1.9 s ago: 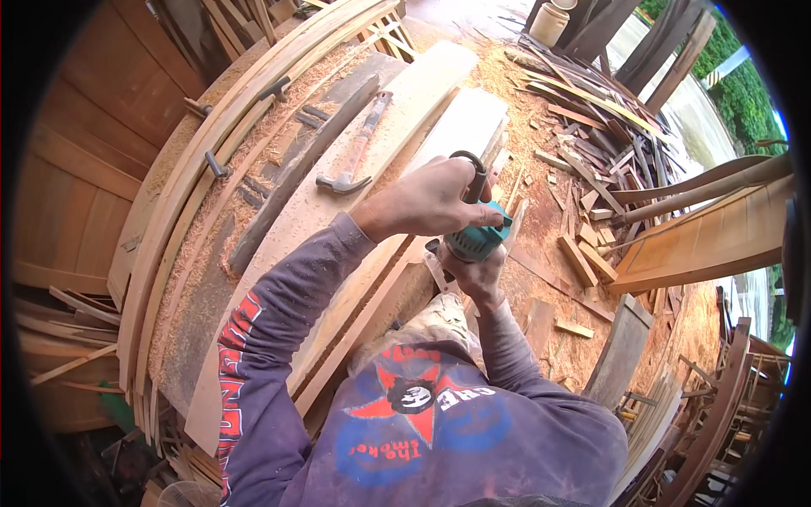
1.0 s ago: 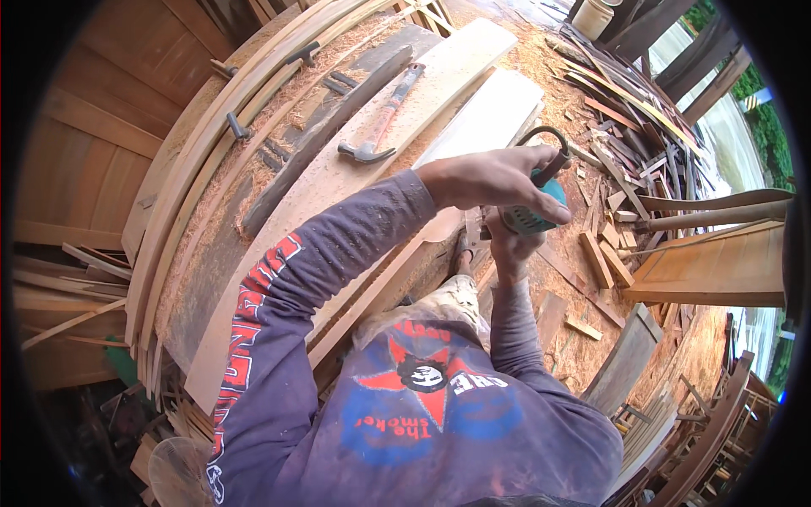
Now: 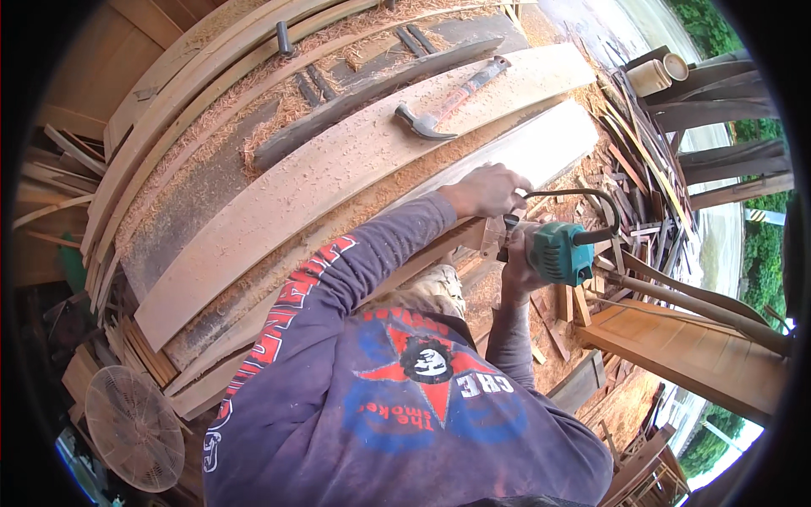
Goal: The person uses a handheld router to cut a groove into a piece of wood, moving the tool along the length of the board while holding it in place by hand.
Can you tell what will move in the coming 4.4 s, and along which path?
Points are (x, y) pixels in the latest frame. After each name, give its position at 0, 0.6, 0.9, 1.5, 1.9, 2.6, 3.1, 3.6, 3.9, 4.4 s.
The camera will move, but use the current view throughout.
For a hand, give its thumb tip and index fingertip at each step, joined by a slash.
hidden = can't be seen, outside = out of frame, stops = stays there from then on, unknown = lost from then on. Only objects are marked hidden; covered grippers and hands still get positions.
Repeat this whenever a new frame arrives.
teal handheld router: (553, 251) (559, 240) (555, 215) (568, 207) (560, 185) (522, 165) (501, 160) (411, 187) (377, 208) (455, 171)
left hand: (522, 204)/(521, 194) (528, 190)/(535, 184) (497, 176)/(508, 160) (562, 235)/(583, 177) (551, 232)/(567, 157) (509, 216)/(464, 193) (501, 209)/(445, 227) (442, 238)/(394, 254) (416, 246)/(370, 268) (470, 215)/(431, 243)
right hand: (516, 232)/(538, 222) (520, 221)/(558, 204) (516, 200)/(533, 189) (513, 215)/(536, 186) (514, 199)/(534, 162) (489, 195)/(484, 189) (480, 201)/(467, 177) (412, 225)/(401, 235) (383, 245)/(372, 259) (447, 216)/(437, 223)

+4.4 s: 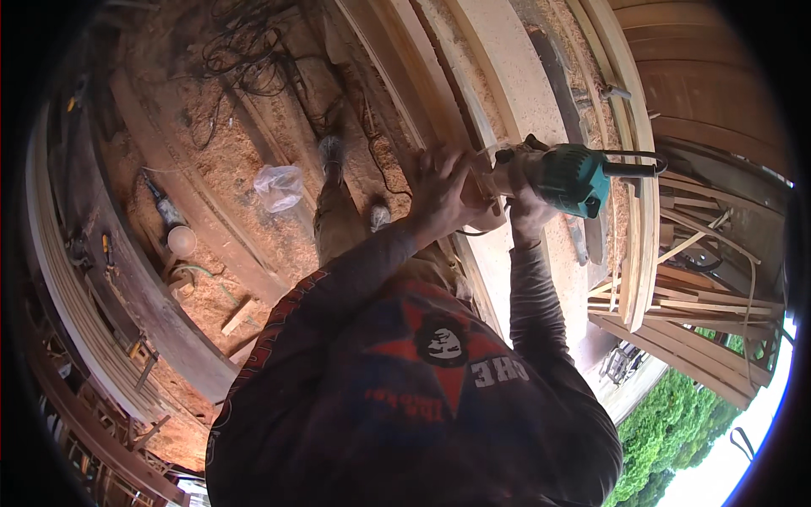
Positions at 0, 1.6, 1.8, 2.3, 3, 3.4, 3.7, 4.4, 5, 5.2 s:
teal handheld router: (565, 179) (571, 245) (573, 240) (575, 239) (542, 114) (562, 227) (563, 243) (550, 268) (556, 182) (559, 182)
left hand: (487, 202)/(475, 153) (493, 251)/(486, 211) (496, 252)/(487, 210) (496, 247)/(490, 202) (479, 171)/(459, 129) (482, 251)/(481, 206) (480, 231)/(490, 186) (530, 310)/(532, 316) (550, 282)/(530, 244) (528, 252)/(503, 193)
right hand: (509, 170)/(511, 156) (525, 225)/(536, 213) (525, 225)/(532, 218) (526, 222)/(531, 219) (495, 131)/(511, 109) (515, 226)/(518, 215) (523, 263)/(531, 232) (538, 285)/(559, 250) (517, 203)/(525, 179) (518, 206)/(525, 171)

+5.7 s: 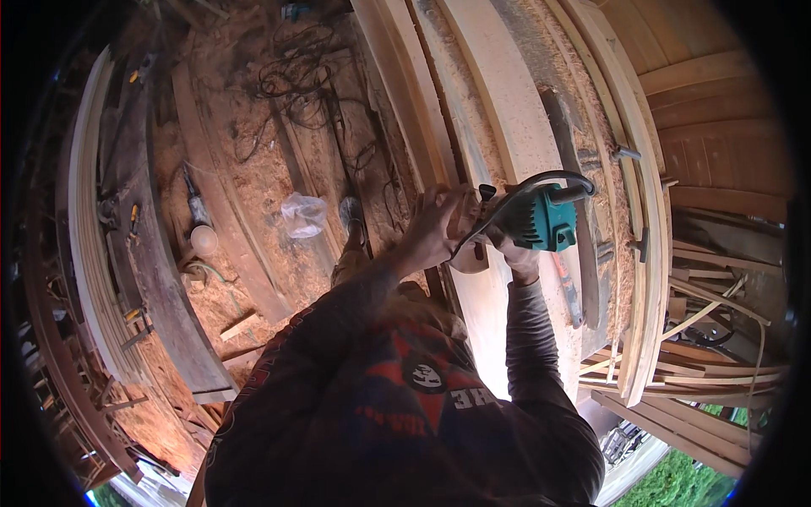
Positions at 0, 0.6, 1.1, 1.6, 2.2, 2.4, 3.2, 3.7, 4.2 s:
teal handheld router: (537, 217) (533, 171) (510, 97) (473, 13) (470, 9) (507, 126) (464, 27) outside outside
left hand: (475, 242)/(466, 189) (467, 207)/(459, 156) (448, 141)/(437, 90) (425, 66)/(414, 28) (427, 68)/(419, 30) (445, 143)/(440, 100) (423, 69)/(414, 28) outside outside
right hand: (484, 231)/(497, 198) (480, 175)/(493, 160) (463, 103)/(457, 91) (429, 30)/(427, 20) (431, 23)/(440, 14) (451, 127)/(471, 103) (429, 40)/(439, 23) outside outside

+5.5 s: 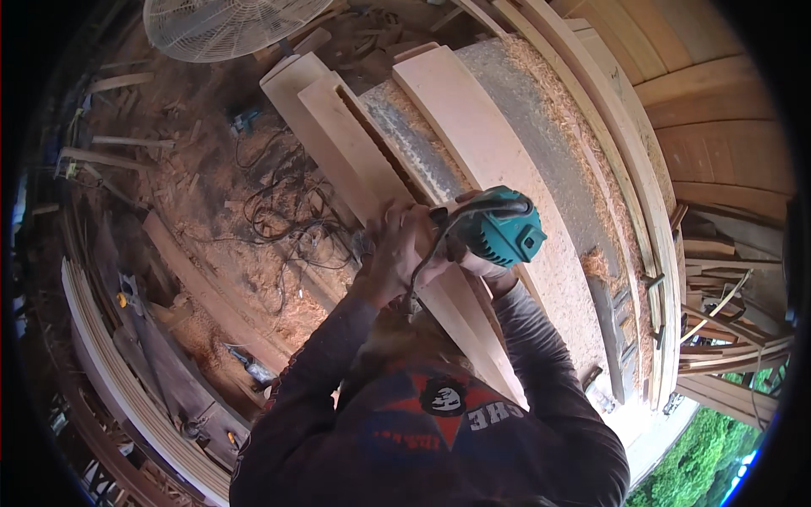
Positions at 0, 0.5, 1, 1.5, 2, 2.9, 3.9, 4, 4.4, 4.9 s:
teal handheld router: (498, 229) (378, 39) (357, 16) (329, 28) (308, 44) (288, 69) (404, 184) (421, 206) (468, 268) (516, 333)
left hand: (443, 259)/(423, 205) (357, 124)/(324, 81) (342, 101)/(312, 65) (328, 111)/(290, 77) (314, 123)/(275, 92) (309, 141)/(272, 117) (402, 243)/(357, 211) (414, 258)/(371, 228) (452, 312)/(415, 285) (482, 352)/(455, 341)
right hand: (452, 247)/(456, 203) (338, 76)/(341, 61) (330, 59)/(317, 54) (301, 68)/(302, 52) (285, 88)/(279, 71) (279, 101)/(275, 84) (385, 224)/(375, 191) (398, 241)/(391, 211) (443, 302)/(440, 277) (484, 359)/(488, 338)

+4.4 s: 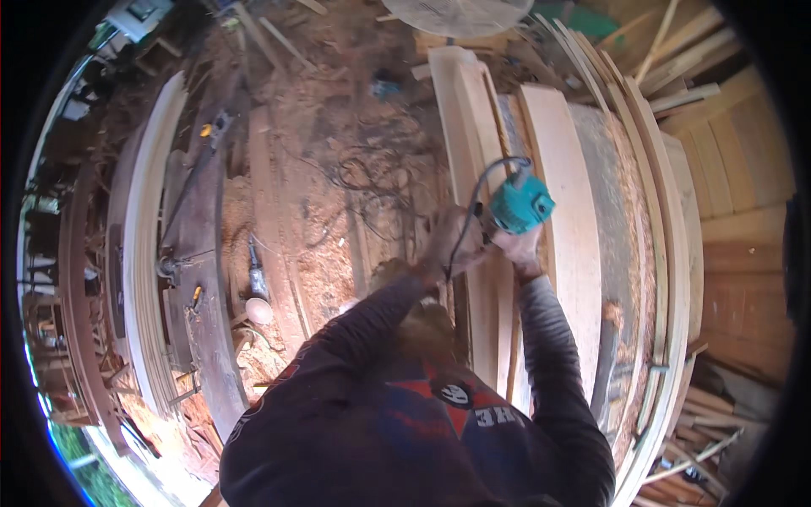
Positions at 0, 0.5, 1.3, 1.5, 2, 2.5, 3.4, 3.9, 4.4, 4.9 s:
teal handheld router: (520, 205) (533, 285) (532, 407) (529, 423) (521, 445) (513, 448) (522, 493) (509, 489) (512, 469) (524, 446)
left hand: (485, 256)/(471, 213) (488, 320)/(475, 280) (484, 417)/(480, 390) (481, 432)/(479, 406) (478, 451)/(482, 430) (471, 457)/(471, 435) (479, 487)/(474, 475) (475, 480)/(469, 461) (469, 463)/(467, 436) (479, 446)/(480, 414)
right hand: (488, 225)/(496, 203) (494, 301)/(508, 277) (494, 413)/(508, 395) (492, 429)/(505, 410) (490, 451)/(507, 440) (479, 450)/(488, 444) (487, 487)/(496, 479) (472, 488)/(486, 477) (468, 469)/(491, 448) (487, 442)/(487, 438)

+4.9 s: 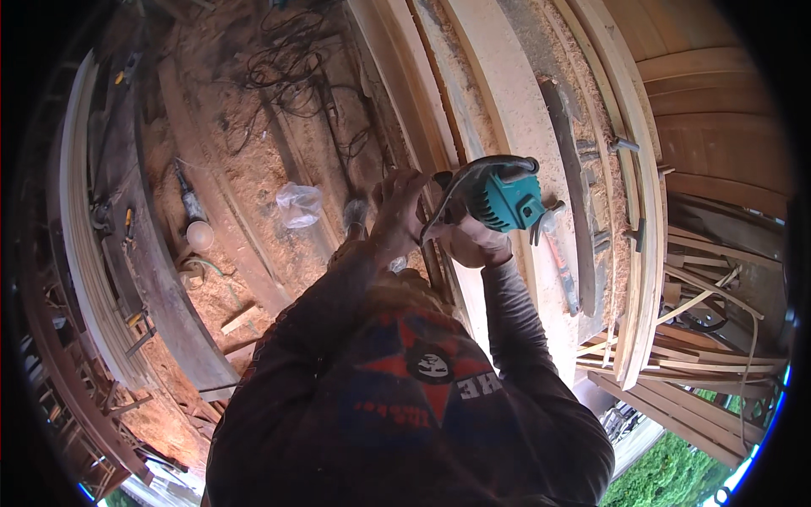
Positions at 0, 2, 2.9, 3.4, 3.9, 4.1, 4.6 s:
teal handheld router: (502, 198) (488, 139) outside outside outside outside outside
left hand: (448, 230)/(431, 175) (440, 189)/(418, 143) (388, 20)/outside outside outside outside outside
right hand: (453, 210)/(449, 192) (449, 161)/(456, 131) outside outside outside outside outside

